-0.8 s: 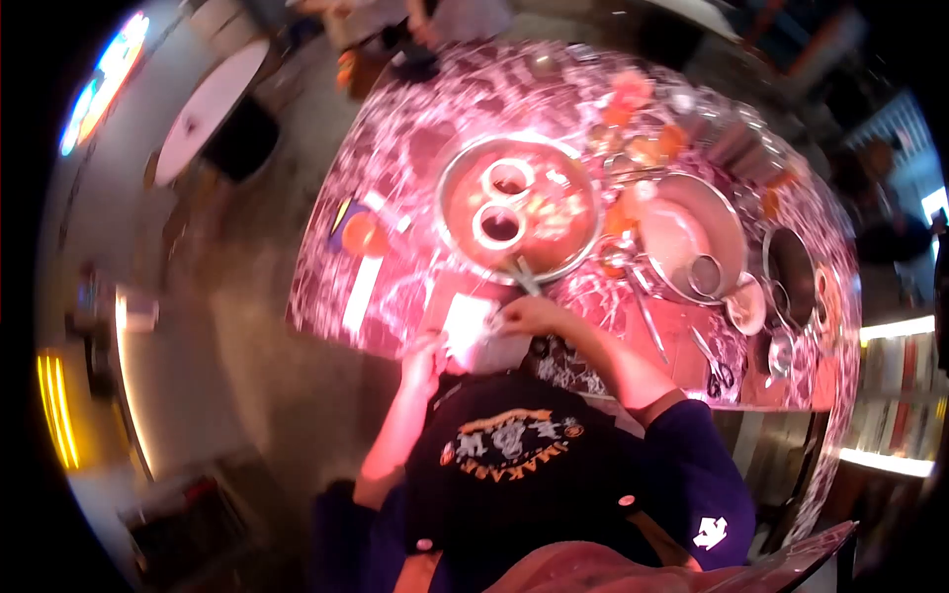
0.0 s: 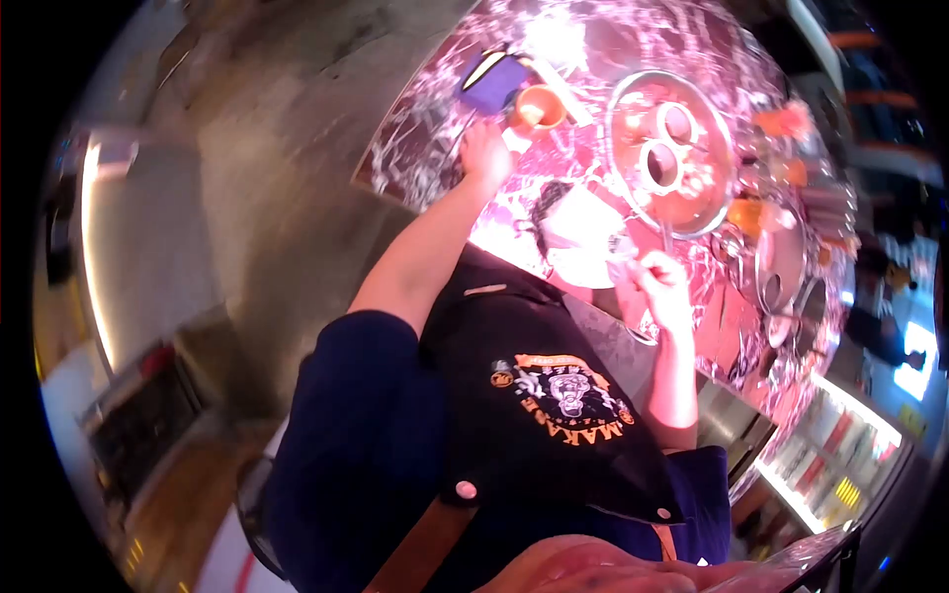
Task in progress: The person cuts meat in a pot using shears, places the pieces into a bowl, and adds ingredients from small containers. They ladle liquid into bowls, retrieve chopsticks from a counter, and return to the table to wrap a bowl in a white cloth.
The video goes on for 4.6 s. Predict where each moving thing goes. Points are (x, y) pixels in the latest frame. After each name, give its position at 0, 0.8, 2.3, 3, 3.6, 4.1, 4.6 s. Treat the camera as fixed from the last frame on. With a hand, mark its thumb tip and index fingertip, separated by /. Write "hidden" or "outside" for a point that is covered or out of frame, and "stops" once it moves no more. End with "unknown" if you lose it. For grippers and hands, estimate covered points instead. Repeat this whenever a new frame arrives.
white plastic takeaway bag: (581, 234) (492, 181) (497, 202) (497, 199) (496, 197) (496, 198) (489, 85)
white paper receipt: hidden (359, 204) (518, 189) hidden hidden (498, 205) (445, 125)
white stapler: (560, 92) (560, 92) (555, 241) (550, 239) (567, 238) (597, 130) (627, 147)
left hand: (508, 152)/(495, 137) (370, 201)/(369, 192) (504, 193)/(506, 185) (470, 171)/(476, 164) (463, 210)/(471, 193) (454, 188)/(456, 171) (487, 7)/outside
right hand: (628, 266)/(635, 276) (600, 145)/(605, 146) (558, 269)/(574, 233) (558, 248)/(571, 241) (535, 271)/(547, 254) (566, 151)/(585, 152) (581, 340)/(584, 335)

